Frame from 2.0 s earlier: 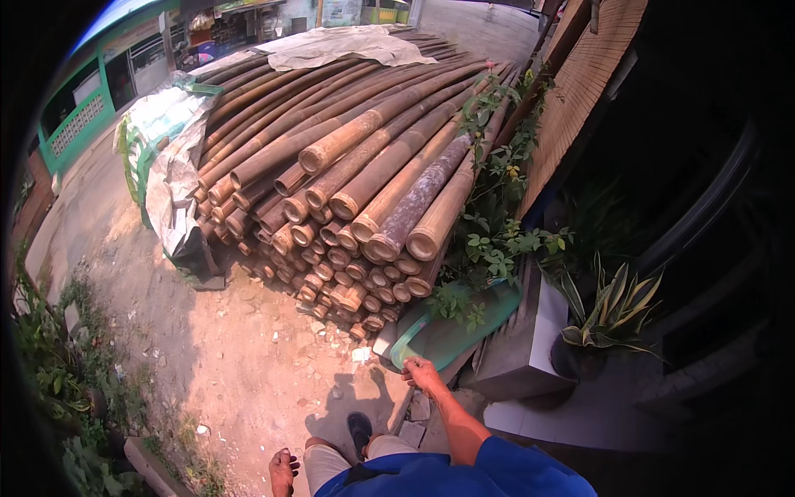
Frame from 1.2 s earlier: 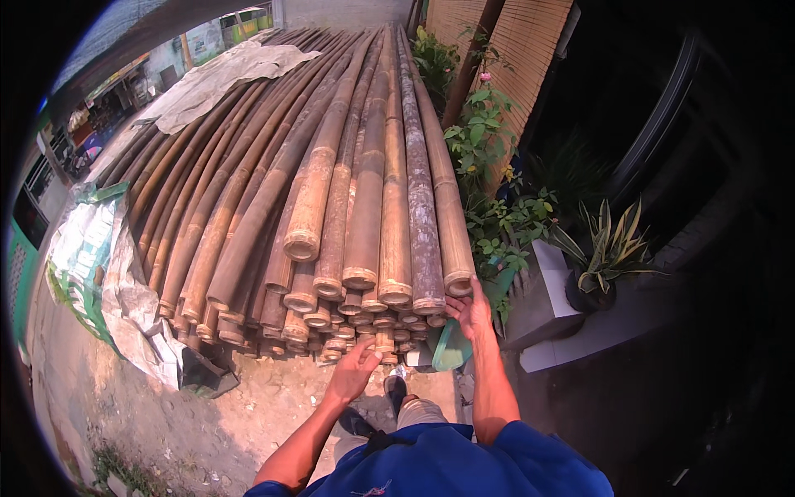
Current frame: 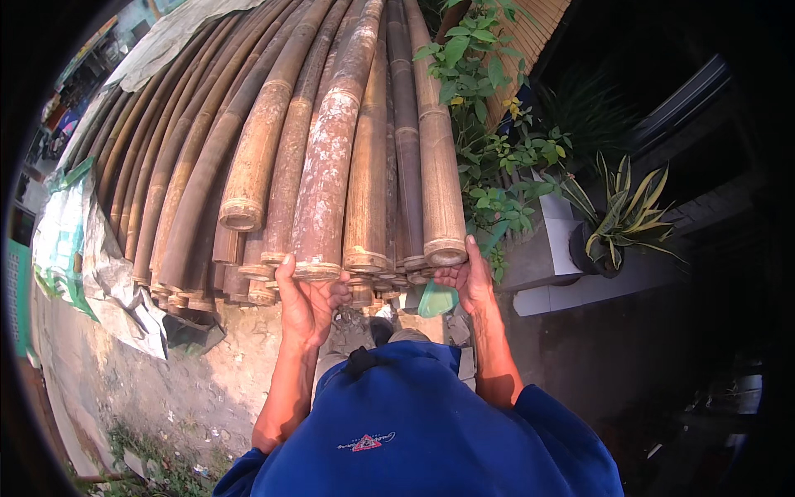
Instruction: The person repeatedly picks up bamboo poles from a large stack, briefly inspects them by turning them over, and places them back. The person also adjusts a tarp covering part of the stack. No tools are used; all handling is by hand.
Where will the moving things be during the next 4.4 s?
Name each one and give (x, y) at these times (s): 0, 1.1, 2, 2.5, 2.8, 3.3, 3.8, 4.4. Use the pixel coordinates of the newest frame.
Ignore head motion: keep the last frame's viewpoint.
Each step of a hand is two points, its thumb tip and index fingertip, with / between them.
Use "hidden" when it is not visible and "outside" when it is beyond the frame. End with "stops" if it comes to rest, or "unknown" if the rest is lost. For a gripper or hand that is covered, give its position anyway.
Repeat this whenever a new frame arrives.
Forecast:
purplish bamboo pole with heavy white patches: (335, 124) (325, 99) (331, 111) (321, 101) (322, 106) (351, 110) (396, 101) (378, 41)
left hand: (283, 257)/(329, 256) (287, 233)/(320, 242) (288, 245)/(325, 258) (287, 239)/(323, 254) (286, 242)/(321, 252) (301, 254)/(340, 265) (392, 270)/(392, 289) (330, 330)/(340, 345)
right hand: (474, 236)/(444, 247) (381, 287)/(380, 279) (430, 255)/(423, 254) (409, 257)/(419, 248) (438, 267)/(433, 258) (413, 252)/(422, 249) (434, 268)/(433, 266) (386, 329)/(392, 318)

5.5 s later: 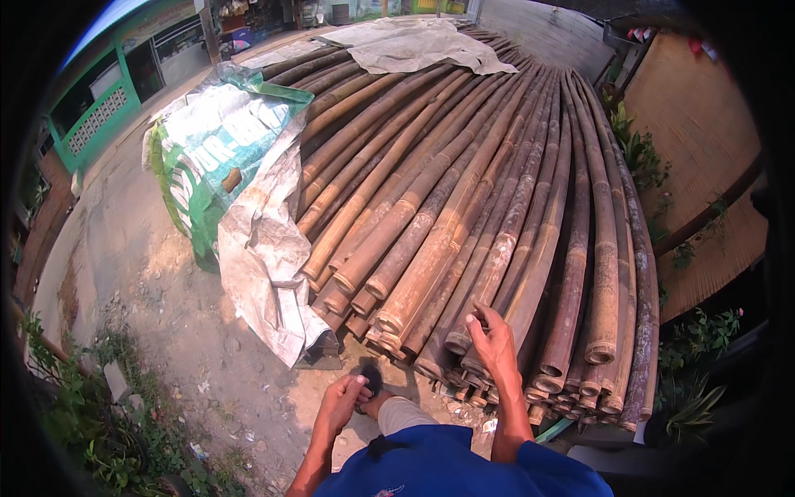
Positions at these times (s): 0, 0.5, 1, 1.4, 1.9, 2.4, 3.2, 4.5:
left hand: (360, 375)/(367, 383) (291, 319)/(301, 331) (374, 315)/(372, 329) (354, 300)/(339, 285) (356, 289)/(343, 285) (361, 292)/(346, 290) (413, 321)/(404, 293) (340, 274)/(331, 265)
right hand: (470, 319)/(476, 306) (467, 288)/(480, 277) (500, 300)/(509, 298) (506, 308)/(514, 308) (504, 309)/(513, 310) (503, 308)/(511, 308) (508, 303)/(513, 305) (495, 321)/(525, 307)

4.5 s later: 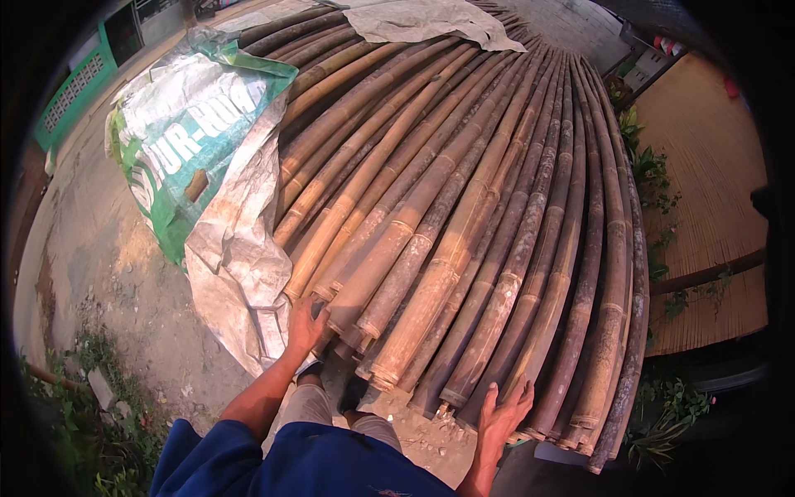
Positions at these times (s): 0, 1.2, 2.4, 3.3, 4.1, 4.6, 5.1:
yellowish-tan bamboo pole: hidden (390, 174) (390, 174) (390, 174) (390, 174) (370, 210) (379, 185)
left hand: (327, 312)/(316, 297) (329, 287)/(323, 279) (311, 309)/(295, 317) (304, 317)/(302, 314) (296, 308)/(295, 307) (303, 309)/(299, 313) (284, 313)/(300, 319)
right hand: (493, 387)/(525, 375) (407, 303)/(426, 295) (411, 303)/(425, 293) (404, 307)/(420, 301) (398, 306)/(414, 300) (410, 304)/(424, 297) (411, 305)/(426, 298)

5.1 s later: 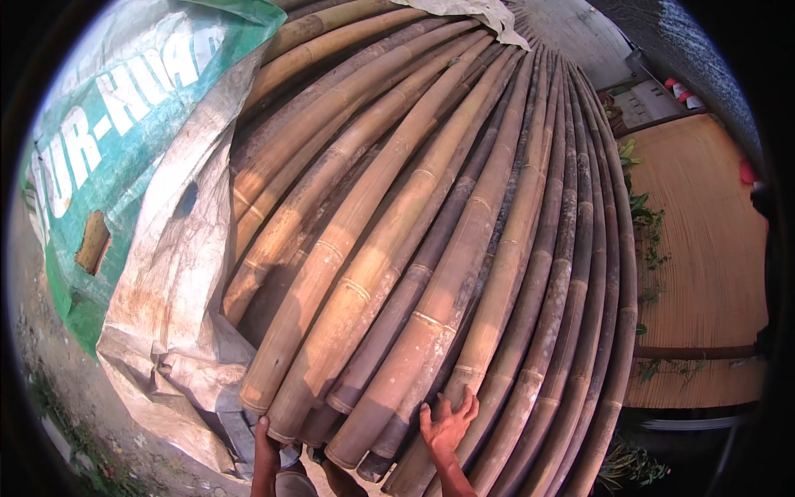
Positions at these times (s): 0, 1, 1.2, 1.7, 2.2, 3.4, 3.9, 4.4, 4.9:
yellowish-tan bamboo pole: (391, 236) (384, 178) (397, 175) (398, 217) (434, 203) stops
brown bamboo pole with white speckles: (431, 232) (431, 232) (431, 232) (431, 232) (419, 237) (443, 208) (498, 220) (527, 271) (551, 278)
left hand: (258, 417)/(275, 411) (194, 379)/(215, 380) (200, 378)/(217, 374) (243, 391)/(253, 402) (306, 392)/(278, 378) (322, 372)/(313, 364) (373, 427)/(358, 392) (466, 461)/(435, 422) (475, 492)/(464, 452)
right hand: (426, 407)/(441, 397) (420, 406)/(434, 396) (418, 405)/(432, 394) (421, 406)/(434, 395) (420, 405)/(435, 395) (419, 403)/(434, 393) (414, 398)/(429, 387) (478, 414)/(451, 401) (486, 443)/(466, 440)

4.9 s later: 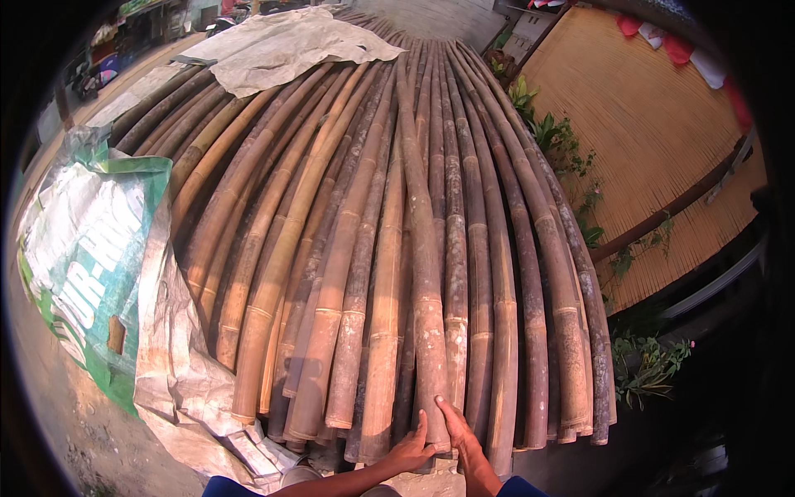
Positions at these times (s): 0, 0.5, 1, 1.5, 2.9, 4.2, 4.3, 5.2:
brown bamboo pole with white speckles: (424, 236) (423, 272) (423, 271) (415, 237) stops
thick grey-brown bamboo pole: hidden hidden hidden (299, 283) (304, 292) (307, 256) (305, 257) (314, 260)
left hand: (440, 445)/(417, 411) (430, 446)/(406, 415) (428, 445)/(407, 415) (300, 420)/(304, 417) (296, 429)/(280, 429) (271, 423)/(263, 416) (266, 420)/(264, 416) (298, 440)/(299, 435)
right hand: (437, 397)/(430, 403) (424, 409)/(447, 399) (415, 412)/(445, 392) (421, 411)/(443, 394) (429, 420)/(459, 396) (423, 421)/(455, 400) (423, 422)/(455, 400) (417, 417)/(447, 397)

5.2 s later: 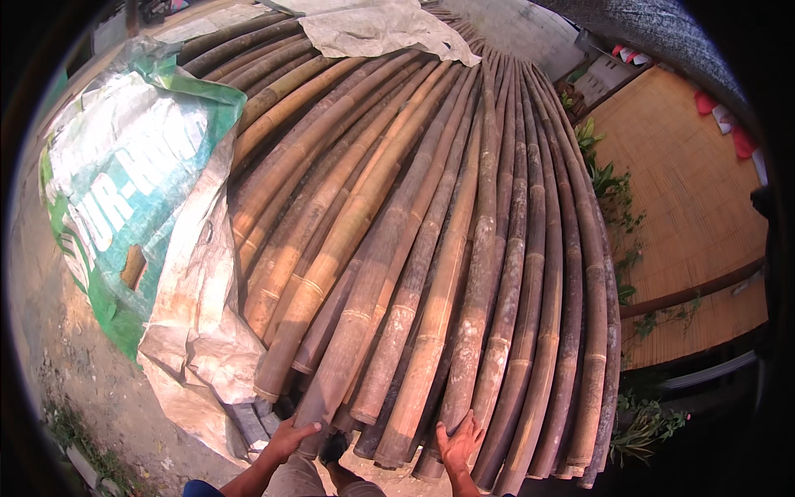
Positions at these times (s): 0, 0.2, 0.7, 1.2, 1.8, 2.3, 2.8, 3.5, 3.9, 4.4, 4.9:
brown bamboo pole with white speckles: (483, 242) (483, 242) (483, 242) (483, 242) (483, 242) (488, 288) (492, 285) (496, 271) (493, 263) (486, 256) (467, 261)
thick grey-brown bamboo pole: (385, 246) (394, 239) (484, 250) (478, 283) (436, 302) (430, 309) (387, 300) (380, 292) (370, 256) (396, 244) (400, 266)
left hand: (317, 427)/(314, 420) (327, 431)/(317, 422) (426, 495)/(407, 458) (445, 468)/(437, 457) (395, 448)/(369, 438) (398, 451)/(363, 436) (337, 434)/(336, 427) (343, 427)/(329, 424) (288, 402)/(296, 411) (315, 394)/(300, 381) (442, 434)/(418, 410)
right hand: (439, 426)/(471, 412) (425, 416)/(452, 398) (469, 409)/(419, 415) (453, 419)/(427, 420) (459, 442)/(475, 428) (464, 432)/(480, 420) (475, 435)/(474, 429) (479, 437)/(477, 430) (471, 438)/(474, 433) (475, 420)/(453, 419) (452, 413)/(433, 404)

